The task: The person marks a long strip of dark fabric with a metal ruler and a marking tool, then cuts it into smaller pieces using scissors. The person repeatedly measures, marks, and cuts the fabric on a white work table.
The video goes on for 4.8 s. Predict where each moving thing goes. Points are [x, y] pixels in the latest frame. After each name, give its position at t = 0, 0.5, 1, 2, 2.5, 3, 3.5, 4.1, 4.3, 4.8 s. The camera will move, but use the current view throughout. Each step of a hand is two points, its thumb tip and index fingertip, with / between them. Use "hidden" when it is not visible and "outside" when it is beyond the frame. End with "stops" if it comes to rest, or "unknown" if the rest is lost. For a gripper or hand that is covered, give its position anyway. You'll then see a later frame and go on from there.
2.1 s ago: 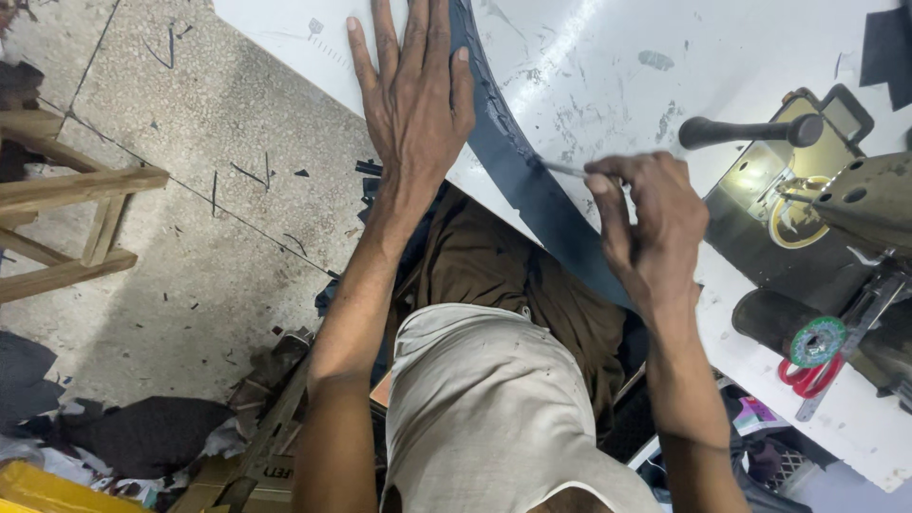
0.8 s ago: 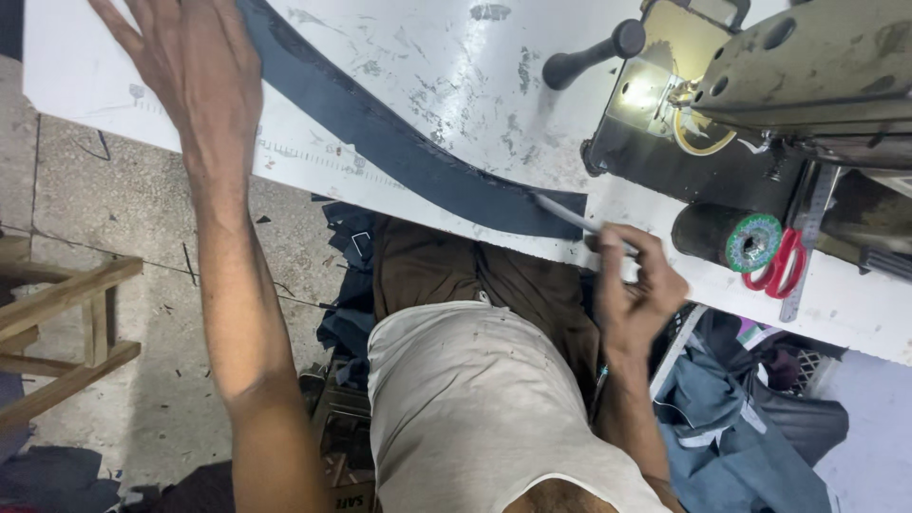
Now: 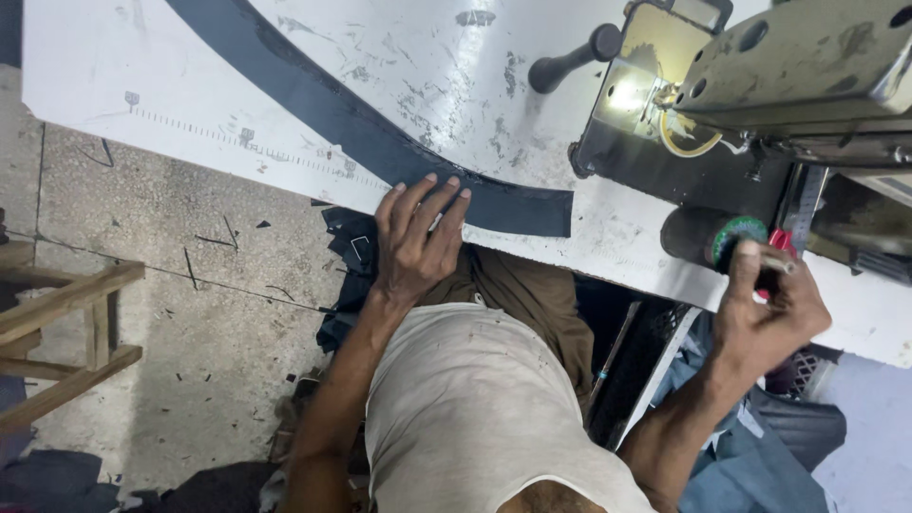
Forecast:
long curved dark fabric strip: [335, 114] [335, 114] [335, 114] [335, 114] [379, 122] [380, 126] [355, 114] stops
thin silver brush tool: [767, 259] [663, 282] [594, 231] [612, 225] [635, 255] [504, 180] [407, 114] [324, 23] outside outside
left hand: [454, 215]/[462, 194] [494, 233]/[505, 214] [497, 236]/[508, 215] [504, 237]/[511, 214] [549, 291]/[558, 253] [505, 270]/[512, 242] [506, 257]/[500, 241] [349, 112]/[330, 91] [334, 96]/[296, 61] [333, 96]/[304, 72]
right hand: [769, 266]/[767, 263] [693, 291]/[693, 284] [600, 229]/[603, 223] [623, 235]/[628, 231] [647, 247]/[645, 249] [508, 176]/[513, 170] [412, 114]/[417, 104] [317, 6]/[337, 12] outside outside

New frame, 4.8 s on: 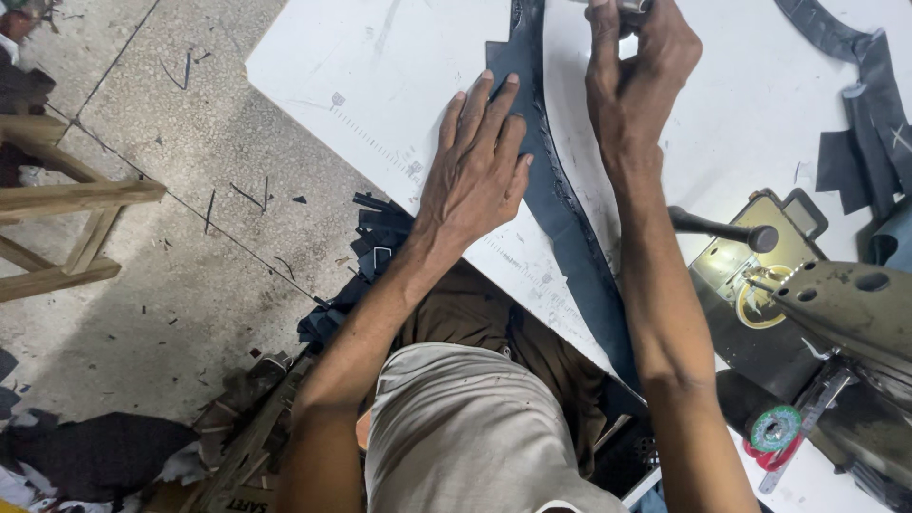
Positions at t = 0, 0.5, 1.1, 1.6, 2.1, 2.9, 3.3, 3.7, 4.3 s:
long curved dark fabric strip: [546, 182] [546, 182] [546, 182] [546, 182] [546, 182] [546, 182] [546, 182] [546, 182] [508, 120]
thin silver brush tool: [606, 3] [568, 16] [609, 159] [655, 306] [700, 397] [708, 381] [696, 371] [676, 398] [816, 472]
left hand: [527, 160]/[514, 131] [524, 158]/[513, 127] [531, 154]/[522, 114] [537, 155]/[534, 113] [543, 145]/[544, 114] [584, 248]/[561, 179] [586, 244]/[564, 176] [583, 246]/[564, 178] [596, 184]/[604, 175]
right hand: [597, 2]/[598, 2] [567, 10]/[569, 10] [618, 154]/[619, 156] [650, 303]/[659, 302] [706, 401]/[710, 400] [718, 380]/[715, 376] [711, 375]/[712, 376] [688, 404]/[690, 405] [834, 476]/[819, 473]

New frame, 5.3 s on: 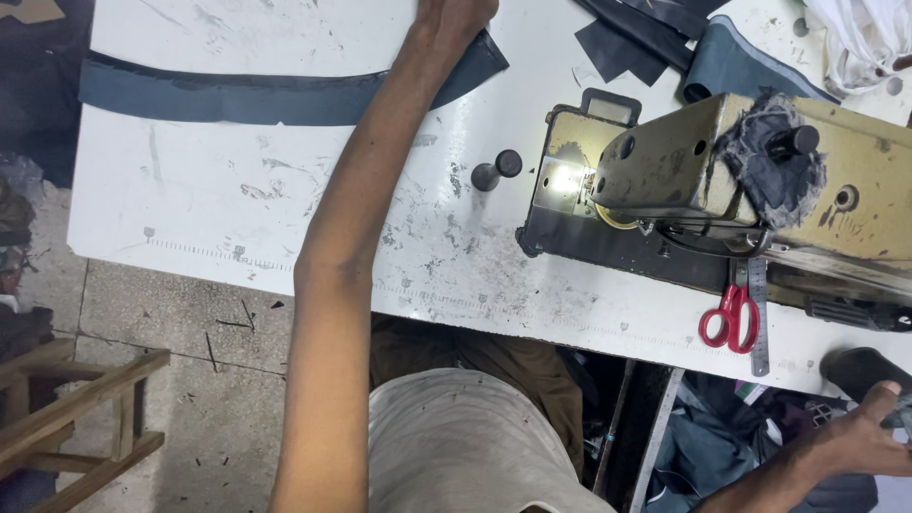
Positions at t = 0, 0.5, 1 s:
thin silver brush tool: [902, 403] [759, 385] [568, 362]
black thread spool with green top: [869, 378] [735, 354] [547, 321]

